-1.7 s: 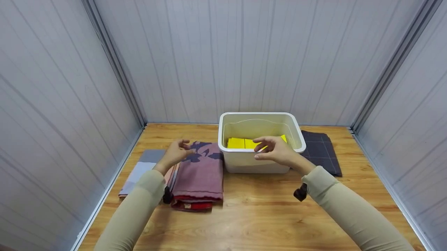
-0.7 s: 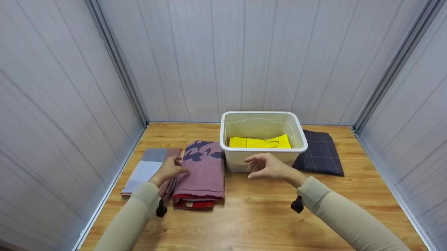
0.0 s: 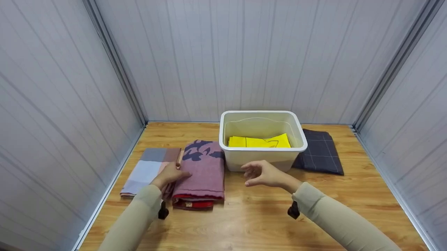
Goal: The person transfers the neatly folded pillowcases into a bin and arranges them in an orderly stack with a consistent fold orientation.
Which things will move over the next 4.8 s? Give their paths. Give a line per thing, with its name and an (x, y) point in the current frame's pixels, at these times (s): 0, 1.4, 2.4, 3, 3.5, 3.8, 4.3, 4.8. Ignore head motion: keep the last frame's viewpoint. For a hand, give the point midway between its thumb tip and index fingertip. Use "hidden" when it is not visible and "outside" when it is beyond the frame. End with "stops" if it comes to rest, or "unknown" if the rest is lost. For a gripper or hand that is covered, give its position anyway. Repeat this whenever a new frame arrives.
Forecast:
pink folded pillowcase with navy pattern: (200, 173) (193, 173) (191, 181) (193, 190) (201, 195) (205, 192) (216, 182) (229, 176)
left hand: (183, 168) (181, 161) (182, 165) (188, 174) (196, 177) (198, 174) (205, 167) (215, 167)
right hand: (241, 176) (235, 173) (229, 170) (226, 170) (228, 176) (234, 176) (245, 163) (253, 153)

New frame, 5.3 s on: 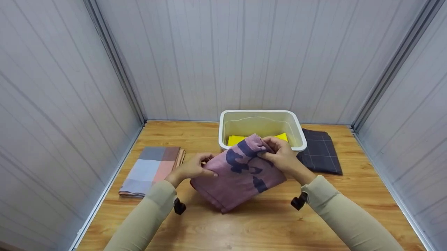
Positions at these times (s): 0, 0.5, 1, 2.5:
pink folded pillowcase with navy pattern: (239, 173) (247, 169) (250, 165) (249, 162)
left hand: (216, 168) (212, 172) (213, 170) (211, 145)
right hand: (256, 148) (265, 144) (270, 140) (279, 141)

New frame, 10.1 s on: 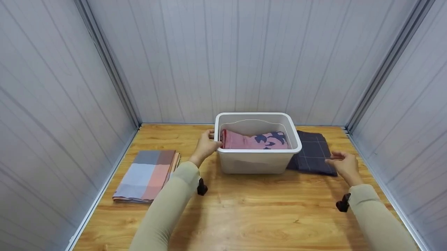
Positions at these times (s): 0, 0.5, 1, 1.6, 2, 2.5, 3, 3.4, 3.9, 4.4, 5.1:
dark gray grid-patterned folded pillowcase: (312, 153) (312, 153) (312, 153) (312, 152) (311, 153) (310, 153) (311, 152) (315, 152) (319, 156) (317, 163) (320, 171)
right hand: (326, 154) (326, 158) (327, 162) (326, 161) (326, 164) (324, 163) (326, 156) (331, 148) (333, 143) (325, 148) (325, 149)

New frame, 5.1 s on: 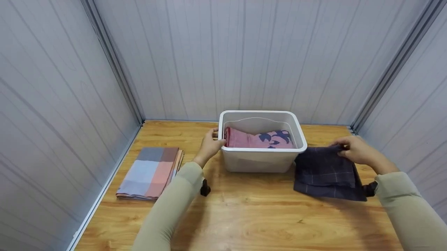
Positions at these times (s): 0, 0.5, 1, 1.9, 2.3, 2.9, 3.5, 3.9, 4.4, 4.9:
dark gray grid-patterned folded pillowcase: (326, 172) (333, 177) (338, 178) (322, 175) (311, 175) (295, 177) (287, 176) (276, 169) (271, 165) (270, 172)
left hand: (221, 133) (221, 134) (221, 131) (237, 145) (245, 160) (257, 171) (252, 171) (246, 157) (239, 148) (240, 150)
right hand: (331, 149) (333, 152) (336, 151) (328, 149) (319, 150) (304, 152) (304, 152) (302, 149) (299, 145) (292, 147)

